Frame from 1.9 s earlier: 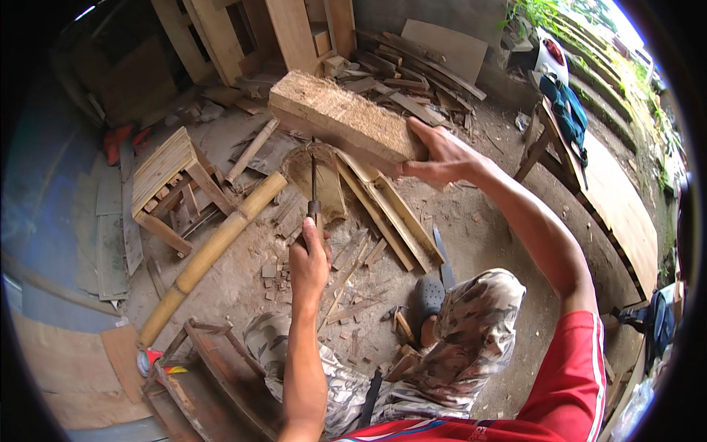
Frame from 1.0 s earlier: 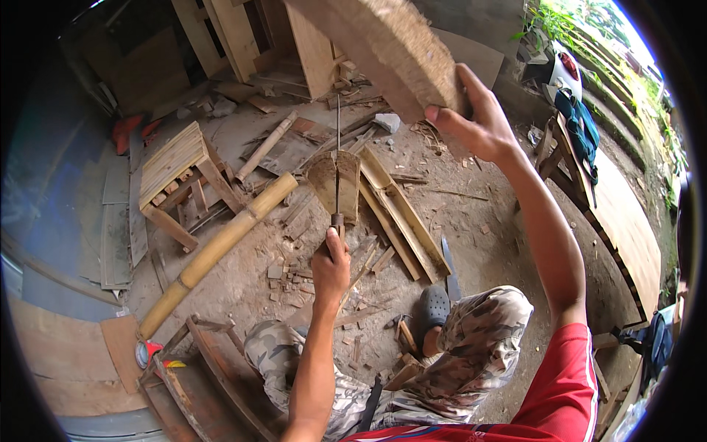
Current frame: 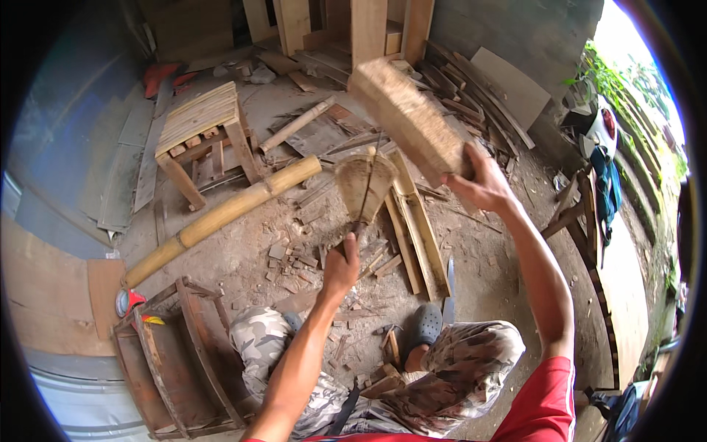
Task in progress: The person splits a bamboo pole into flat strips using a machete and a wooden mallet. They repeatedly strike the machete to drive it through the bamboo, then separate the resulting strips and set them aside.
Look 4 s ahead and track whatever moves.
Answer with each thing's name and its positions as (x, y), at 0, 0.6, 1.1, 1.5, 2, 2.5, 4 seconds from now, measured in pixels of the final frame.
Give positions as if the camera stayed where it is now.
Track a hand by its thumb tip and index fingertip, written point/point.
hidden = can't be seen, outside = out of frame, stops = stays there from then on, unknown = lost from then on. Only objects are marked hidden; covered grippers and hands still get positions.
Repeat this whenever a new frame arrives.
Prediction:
machete with wooden handle: (366, 197) (358, 205) (360, 206) (366, 198) (362, 203) (359, 206) (342, 188)
wooden block mallet: (411, 125) (406, 141) (414, 181) (444, 114) (422, 103) (413, 115) (449, 163)
wide split bamboo piece: (363, 186) (357, 185) (361, 172) (366, 166) (358, 172) (355, 162) (335, 151)
left hand: (351, 234)/(356, 261) (344, 231)/(345, 260) (348, 214)/(345, 246) (354, 214)/(355, 242) (350, 220)/(352, 248) (350, 217)/(352, 245) (333, 223)/(323, 229)
right hand: (449, 174)/(461, 156) (437, 189)/(452, 171) (424, 208)/(438, 196) (437, 185)/(449, 171) (427, 165)/(442, 148) (426, 171)/(445, 162) (459, 202)/(469, 197)

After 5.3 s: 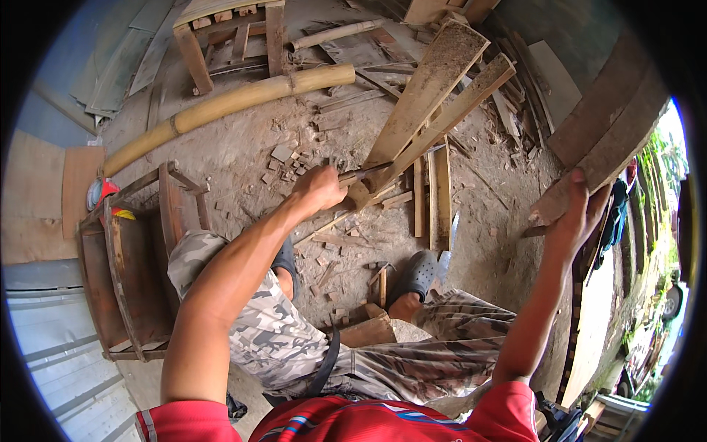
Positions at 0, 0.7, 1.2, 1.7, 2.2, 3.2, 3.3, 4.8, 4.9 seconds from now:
machete with wooden handle: (376, 168) (365, 173) (367, 172) (361, 175) (360, 176) (366, 187) (364, 187) (324, 212) (327, 213)
wooden block mallet: (599, 127) (549, 116) (520, 104) (442, 166) (420, 188) (462, 172) (440, 182) (386, 274) (386, 274)
wide split bamboo piece: (418, 110) (416, 109) (416, 108) (402, 102) (411, 102) (423, 106) (422, 105) (422, 219) (422, 219)
left hand: (344, 192)/(329, 190) (334, 195)/(323, 192) (330, 192)/(322, 191) (326, 194)/(316, 194) (323, 196)/(319, 198) (332, 204)/(328, 205) (333, 204)/(327, 204) (311, 230)/(292, 232) (311, 229)/(292, 232)
right hand: (570, 173)/(587, 161) (504, 184)/(522, 166) (507, 176)/(520, 160) (447, 214)/(460, 204) (421, 226)/(438, 219) (436, 218)/(450, 211) (426, 226)/(442, 220) (335, 334)/(374, 300) (334, 341)/(373, 302)

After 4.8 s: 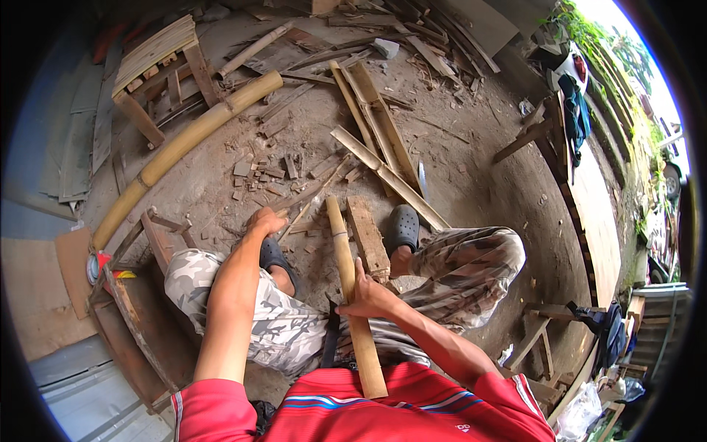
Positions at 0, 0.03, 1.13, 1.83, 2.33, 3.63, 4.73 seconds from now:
machete with wooden handle: (296, 200) (299, 199) (285, 171) (288, 181) (272, 176) outside outside
wide split bamboo piece: (389, 177) (389, 177) (389, 177) (392, 187) (397, 167) (317, 92) (333, 89)
narrow bamboo strip: (353, 296) (356, 295) (390, 110) (377, 136) stops
left hand: (290, 219)/(275, 228) (290, 219)/(274, 228) (282, 198)/(273, 214) (283, 209)/(270, 222) (271, 204)/(262, 219) (321, 73)/(296, 89) (325, 62)/(300, 65)
right hand: (339, 301)/(366, 260) (341, 308)/(365, 261) (394, 168)/(394, 139) (404, 202)/(414, 191) (390, 169)/(390, 156) (334, 90)/(355, 76) (340, 68)/(348, 68)

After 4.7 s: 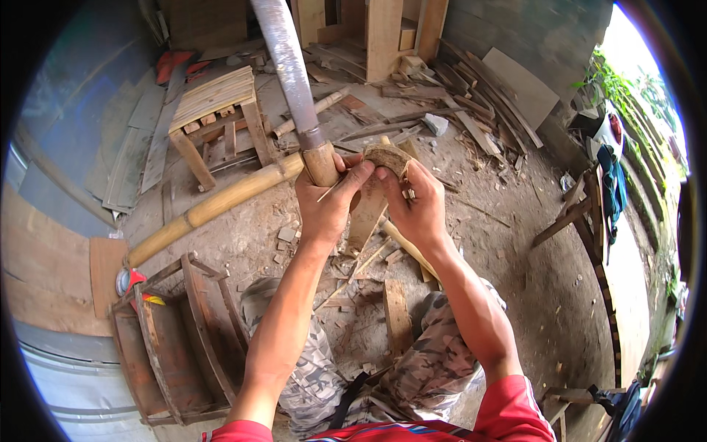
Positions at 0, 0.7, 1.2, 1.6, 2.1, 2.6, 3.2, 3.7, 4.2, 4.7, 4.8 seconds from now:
machete with wooden handle: (289, 72) (231, 115) (137, 218) (191, 172) (308, 110) (349, 90) (427, 138) (416, 151) (424, 182) (421, 179) (420, 176)
wide split bamboo piece: (373, 199) (412, 181) (513, 192) (537, 215) (485, 184) (408, 189) (407, 175) (387, 188) (378, 213) stops
thin bamboo sliver: (335, 186) (347, 165) (214, 200) hidden hidden hidden hidden hidden hidden hidden hidden
left hand: (367, 167)/(343, 168) (303, 145)/(290, 157) (170, 196)/(172, 200) (221, 175)/(222, 184) (317, 165)/(319, 178) (313, 171)/(329, 195) (375, 226)/(373, 238) (381, 236)/(362, 246) (390, 281)/(374, 278) stops
right hand: (382, 174)/(390, 174) (440, 143)/(440, 137) (601, 200)/(598, 196) (596, 213)/(595, 207) (517, 150)/(513, 149) (417, 150)/(422, 134) (408, 170)/(408, 154) (392, 181)/(395, 163) (399, 202)/(412, 183) (406, 202)/(417, 188) (405, 202)/(417, 187)

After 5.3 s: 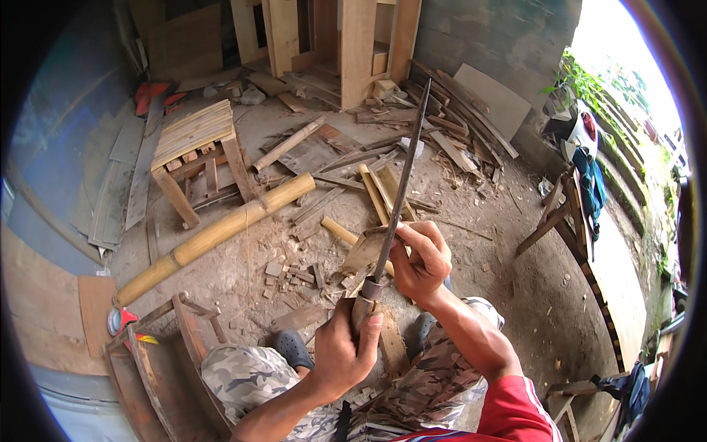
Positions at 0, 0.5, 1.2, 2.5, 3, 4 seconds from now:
machete with wooden handle: (397, 210) (391, 207) (343, 195) (366, 180) (365, 190) (360, 201)
wooden block mallet: (393, 345) (393, 345) (393, 345) (392, 345) (392, 346) (409, 148)
wide split bamboo piece: (366, 250) (367, 249) (351, 238) (365, 237) (358, 221) (347, 223)
left hand: (382, 316)/(365, 310) (382, 313)/(368, 310) (334, 275)/(342, 296) (349, 251)/(357, 272) (357, 257)/(359, 280) (368, 249)/(361, 272)
right hand: (389, 238)/(395, 222) (386, 236)/(393, 221) (380, 321)/(394, 326) (376, 363)/(407, 351) (399, 350)/(397, 344) (495, 241)/(503, 186)

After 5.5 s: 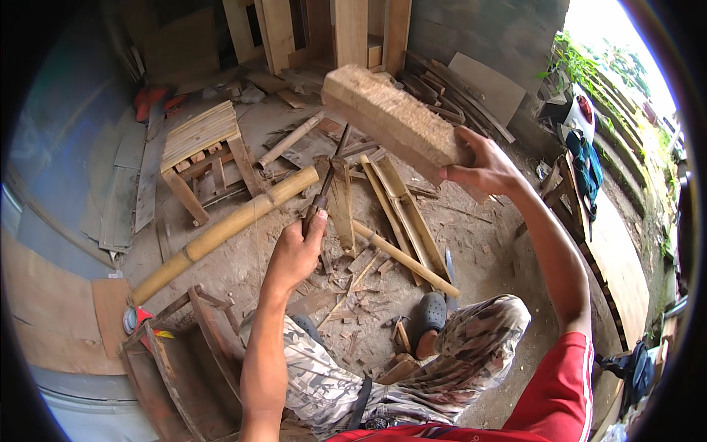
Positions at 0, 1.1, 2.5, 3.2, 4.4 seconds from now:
machete with wooden handle: (330, 177) (325, 190) (334, 202) (343, 210) (350, 213)
wooden block mallet: (398, 125) (388, 163) (386, 172) (395, 153) (406, 138)
wide split bamboo piece: (339, 204) (334, 188) (338, 183) (335, 184) (353, 171)
left hand: (325, 215)/(321, 237) (319, 208)/(311, 237) (328, 222)/(315, 240) (329, 237)/(317, 256) (339, 232)/(325, 249)
right hand: (446, 173)/(452, 142) (421, 209)/(432, 191) (414, 214)/(428, 201) (416, 200)/(428, 182) (411, 193)/(424, 177)

